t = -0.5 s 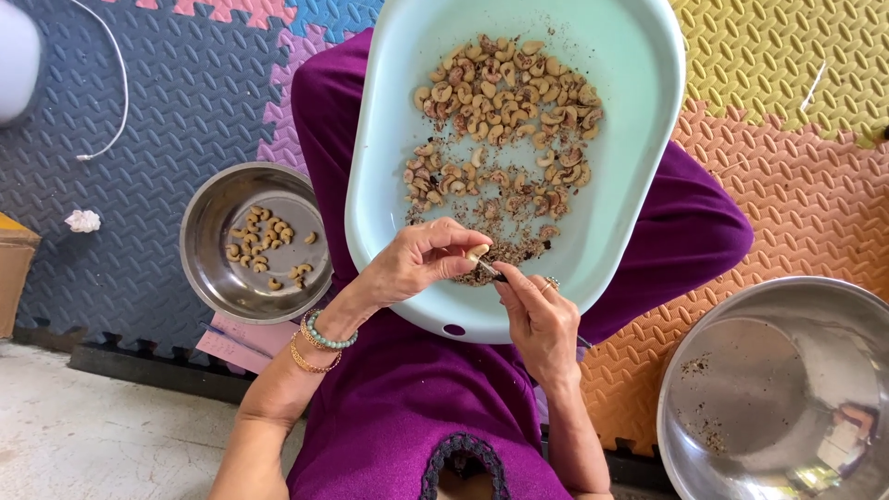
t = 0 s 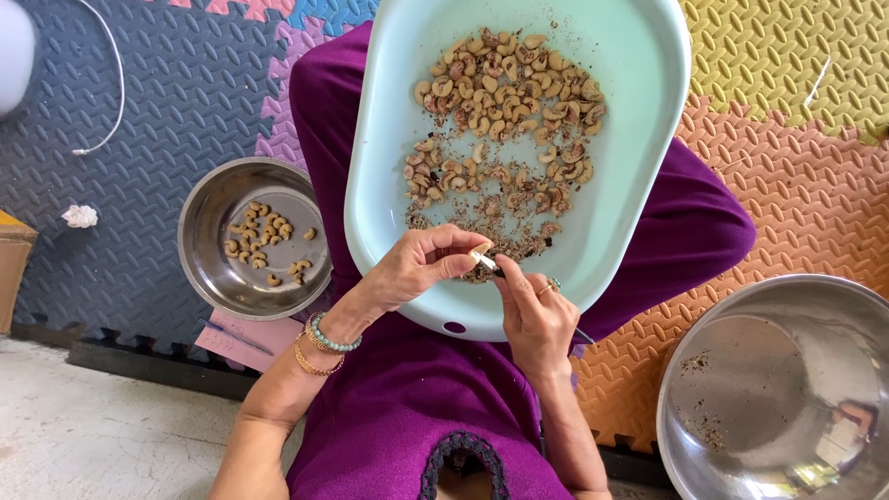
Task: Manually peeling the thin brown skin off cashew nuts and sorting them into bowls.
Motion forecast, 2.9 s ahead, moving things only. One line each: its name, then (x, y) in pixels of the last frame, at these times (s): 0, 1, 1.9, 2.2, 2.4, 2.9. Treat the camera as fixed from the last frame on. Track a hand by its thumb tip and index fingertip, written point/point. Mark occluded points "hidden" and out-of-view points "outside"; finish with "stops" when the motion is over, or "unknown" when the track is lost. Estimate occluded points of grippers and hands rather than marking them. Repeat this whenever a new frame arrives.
small black-handled knife: (496, 269) (493, 267) (547, 262) stops
pale cashew nut: (481, 249) (472, 253) (358, 287) hidden hidden hidden
left hand: (474, 263)/(488, 243) (474, 264)/(477, 241) (344, 281)/(360, 285) (299, 250)/(297, 226) (418, 199)/(427, 183) (462, 170)/(466, 168)
right hand: (504, 277)/(500, 256) (500, 271)/(498, 255) (543, 268)/(540, 252) stops

